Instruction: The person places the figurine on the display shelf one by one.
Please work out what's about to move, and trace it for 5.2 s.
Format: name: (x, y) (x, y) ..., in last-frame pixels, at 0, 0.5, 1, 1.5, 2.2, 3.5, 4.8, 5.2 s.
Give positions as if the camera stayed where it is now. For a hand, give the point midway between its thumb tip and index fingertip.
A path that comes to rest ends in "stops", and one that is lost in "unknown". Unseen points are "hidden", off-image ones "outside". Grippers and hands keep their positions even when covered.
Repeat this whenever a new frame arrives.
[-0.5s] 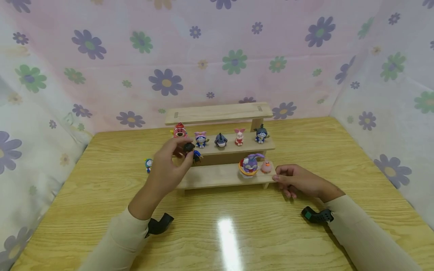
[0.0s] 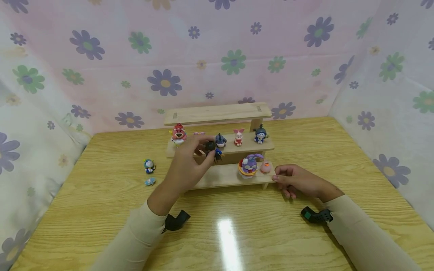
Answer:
black and blue toy man: (214, 152) (224, 160) (224, 168) stops
left hand: (218, 146) (229, 156) (230, 164) (230, 166) (228, 166) (159, 153) (152, 162) (154, 162)

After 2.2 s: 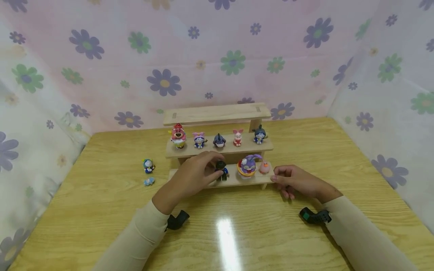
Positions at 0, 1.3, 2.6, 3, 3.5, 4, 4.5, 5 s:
left hand: (227, 166) (158, 153) (152, 161) (153, 161) (153, 162) (153, 164) stops

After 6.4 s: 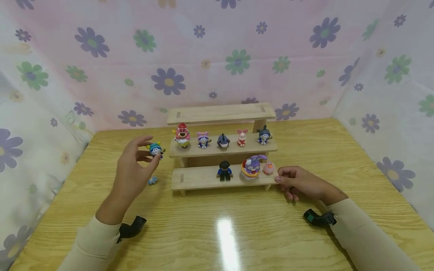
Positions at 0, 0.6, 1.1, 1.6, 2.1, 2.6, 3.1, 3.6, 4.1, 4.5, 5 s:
teal-hatted cat figurine: (156, 151) (169, 152) (186, 156) (196, 163) (202, 171) stops
left hand: (159, 147) (173, 149) (191, 153) (203, 162) (209, 171) (210, 174) (209, 172) (197, 165) (167, 149) (155, 149) (156, 172)

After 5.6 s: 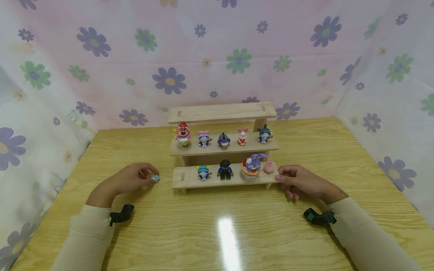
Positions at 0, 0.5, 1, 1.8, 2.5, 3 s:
tiny light blue figurine: (155, 178) (156, 176) (157, 161) (175, 164) (184, 172) (184, 173)
left hand: (160, 179) (159, 178) (163, 164) (181, 166) (188, 175) (189, 176)

